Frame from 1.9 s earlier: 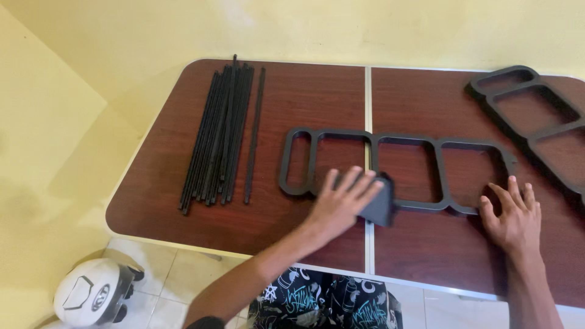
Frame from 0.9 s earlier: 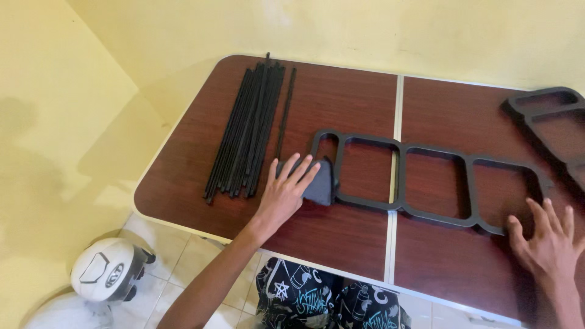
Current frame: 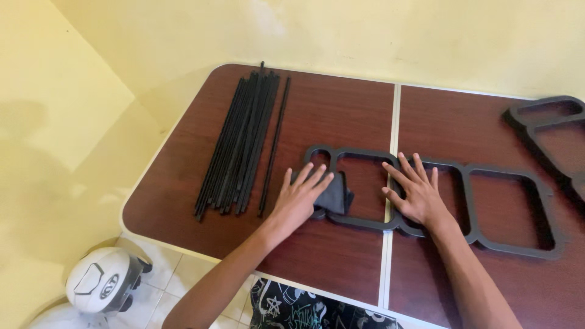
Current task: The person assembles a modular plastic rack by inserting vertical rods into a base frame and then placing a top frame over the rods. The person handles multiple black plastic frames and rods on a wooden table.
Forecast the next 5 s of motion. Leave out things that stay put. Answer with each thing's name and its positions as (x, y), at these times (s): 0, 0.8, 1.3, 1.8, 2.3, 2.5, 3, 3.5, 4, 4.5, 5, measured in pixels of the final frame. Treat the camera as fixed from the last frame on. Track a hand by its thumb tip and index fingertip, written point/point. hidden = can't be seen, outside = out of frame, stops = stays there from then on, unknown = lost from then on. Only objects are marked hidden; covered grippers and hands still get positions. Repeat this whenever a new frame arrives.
dark gray cloth: (327, 192) (323, 192) (318, 205) (325, 168) (322, 169) (320, 192) (332, 174) (337, 166) (325, 201) (334, 154) (321, 200)
left hand: (300, 196)/(331, 175) (297, 200)/(326, 175) (295, 215)/(320, 187) (309, 171)/(328, 150) (304, 176)/(326, 153) (300, 196)/(325, 171) (309, 181)/(336, 158) (317, 177)/(344, 150) (299, 206)/(331, 181) (311, 157)/(337, 136) (294, 206)/(326, 181)
right hand: (383, 190)/(386, 163) (386, 184)/(384, 162) (389, 185)/(386, 163) (388, 188)/(385, 164) (387, 186)/(386, 162) (389, 184)/(389, 160) (394, 187)/(393, 163) (402, 187)/(402, 162) (394, 185)/(395, 161) (392, 185)/(390, 161) (390, 186)/(388, 160)

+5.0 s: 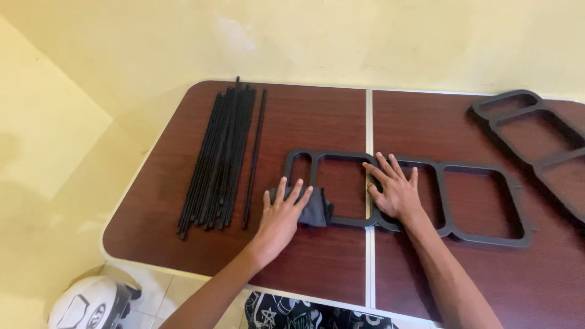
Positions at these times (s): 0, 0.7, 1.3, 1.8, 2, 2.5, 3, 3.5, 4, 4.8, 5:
dark gray cloth: (307, 207) (313, 167) (376, 166) (378, 168) (392, 168) (448, 158) (401, 159) (435, 154) (399, 159) (396, 168) (393, 171)
left hand: (281, 215)/(310, 187) (298, 169)/(316, 148) (354, 168)/(371, 141) (372, 177)/(382, 149) (378, 185)/(384, 152) (382, 183)/(376, 154) (371, 177)/(376, 153) (372, 176)/(377, 152) (370, 175)/(374, 154) (367, 177)/(377, 149) (366, 176)/(378, 148)
right hand: (372, 186)/(367, 163) (371, 189)/(366, 165) (372, 187)/(393, 146) (381, 183)/(388, 153) (403, 183)/(403, 159) (452, 174)/(458, 143) (413, 175)/(405, 147) (439, 171)/(444, 142) (407, 180)/(398, 150) (408, 187)/(388, 161) (406, 190)/(387, 165)

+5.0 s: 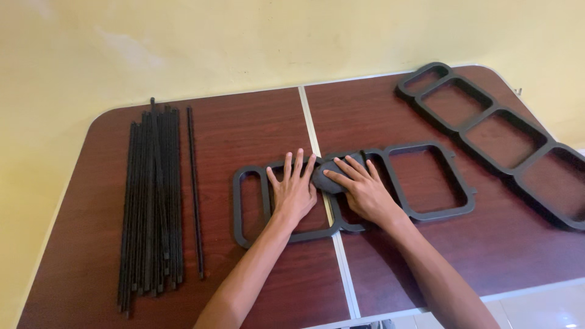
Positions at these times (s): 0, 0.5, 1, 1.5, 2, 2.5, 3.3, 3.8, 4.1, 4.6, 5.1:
dark gray cloth: (334, 175) (345, 204) (456, 199) (411, 209) (367, 233) (417, 140) (390, 192) (399, 195) (436, 148) (426, 151) (453, 184)
left hand: (309, 185)/(313, 155) (319, 181)/(311, 155) (328, 183)/(310, 154) (326, 182)/(310, 154) (329, 182)/(312, 153) (336, 194)/(324, 156) stops
right hand: (350, 190)/(326, 170) (364, 224)/(336, 204) (481, 219)/(463, 193) (441, 229)/(419, 207) (400, 257)/(371, 232) (442, 156)/(425, 130) (410, 216)/(388, 195) (419, 209)/(402, 185) (458, 163)/(448, 143) (439, 164)/(426, 142) (469, 205)/(458, 176)

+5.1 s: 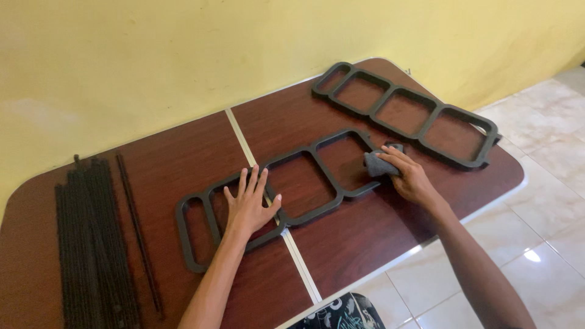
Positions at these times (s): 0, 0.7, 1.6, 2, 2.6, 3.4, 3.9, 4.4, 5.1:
dark gray cloth: (381, 162) (377, 172) (409, 163) (416, 176) (416, 176) (416, 176) (416, 176) (416, 176) hidden
black plastic rack frame: (287, 193) (288, 203) (290, 198) (286, 207) (263, 227) (209, 208) (226, 185) (226, 191) (225, 210)
thin black rod: (139, 233) (139, 233) (139, 233) (139, 233) (139, 233) (139, 233) (139, 233) (139, 233) (116, 267)
left hand: (279, 199)/(264, 170) (279, 200)/(264, 173) (276, 202)/(261, 174) (269, 203)/(251, 180) (202, 292)/(190, 281) (117, 194)/(109, 195) (145, 197)/(130, 195) (144, 208)/(134, 213) (114, 258)/(94, 264)
right hand: (395, 175)/(379, 153) (398, 183)/(381, 162) (419, 177)/(416, 147) (374, 200)/(371, 170) (361, 205)/(363, 189) (319, 121)/(325, 109) (311, 130)/(308, 117) (300, 144)/(294, 131) (292, 148)/(288, 136)

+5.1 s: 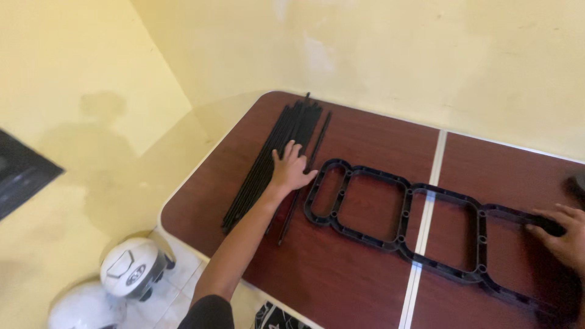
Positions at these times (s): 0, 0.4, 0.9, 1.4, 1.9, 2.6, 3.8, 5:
black plastic rack frame: (431, 227) (419, 234) (419, 234) (419, 234) (419, 234) (421, 229) (407, 227) (407, 227)
thin black rod: (305, 176) (304, 162) (331, 170) (301, 121) (391, 89) (395, 85) (384, 87) (367, 87)
left hand: (313, 172)/(301, 164) (308, 160)/(299, 156) (329, 174)/(316, 171) (321, 144)/(318, 136) (323, 184)/(314, 156) (328, 197)/(320, 169) (300, 184)/(291, 174) (296, 172)/(291, 177)
right hand: (524, 222)/(534, 207) (526, 209)/(545, 197) (429, 203)/(444, 168) (363, 191)/(361, 181) (366, 157)/(367, 151) (360, 152)/(361, 147) (356, 157)/(367, 146) (383, 145)/(383, 138)

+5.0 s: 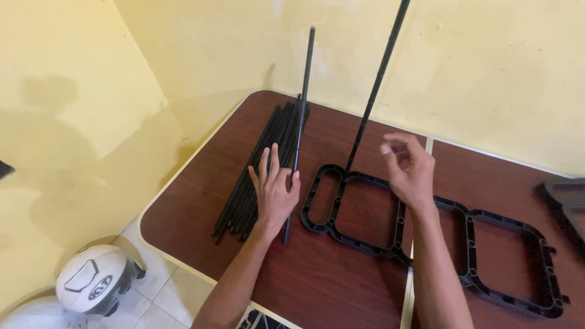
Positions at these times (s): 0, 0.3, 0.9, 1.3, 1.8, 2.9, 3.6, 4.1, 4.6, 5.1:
black plastic rack frame: (420, 231) (420, 231) (433, 229) (435, 223) (435, 225) (434, 223) (425, 232) stops
thin black rod: (300, 135) (329, 122) (460, 108) (520, 107) (523, 114) (502, 108) (483, 115) (462, 138) (480, 117) (480, 117)
thin black rod: (277, 154) (277, 154) (277, 154) (277, 154) (277, 154) (277, 154) (277, 154) (280, 155) (276, 155) (279, 111)
left hand: (296, 174)/(290, 179) (313, 184)/(307, 183) (331, 201)/(328, 182) (344, 215)/(336, 183) (344, 216)/(336, 184) (344, 217)/(335, 185) (291, 183)/(279, 174) (289, 185)/(272, 173) (284, 178)/(273, 176) (296, 179)/(292, 176)
right hand: (386, 146)/(386, 139) (324, 176)/(326, 159) (413, 140)/(411, 136) (472, 131)/(474, 128) (477, 136)/(479, 136) (451, 141)/(462, 145) (447, 146)/(461, 136) (450, 146)/(463, 140) (497, 142)/(507, 134) (485, 144)/(491, 143)

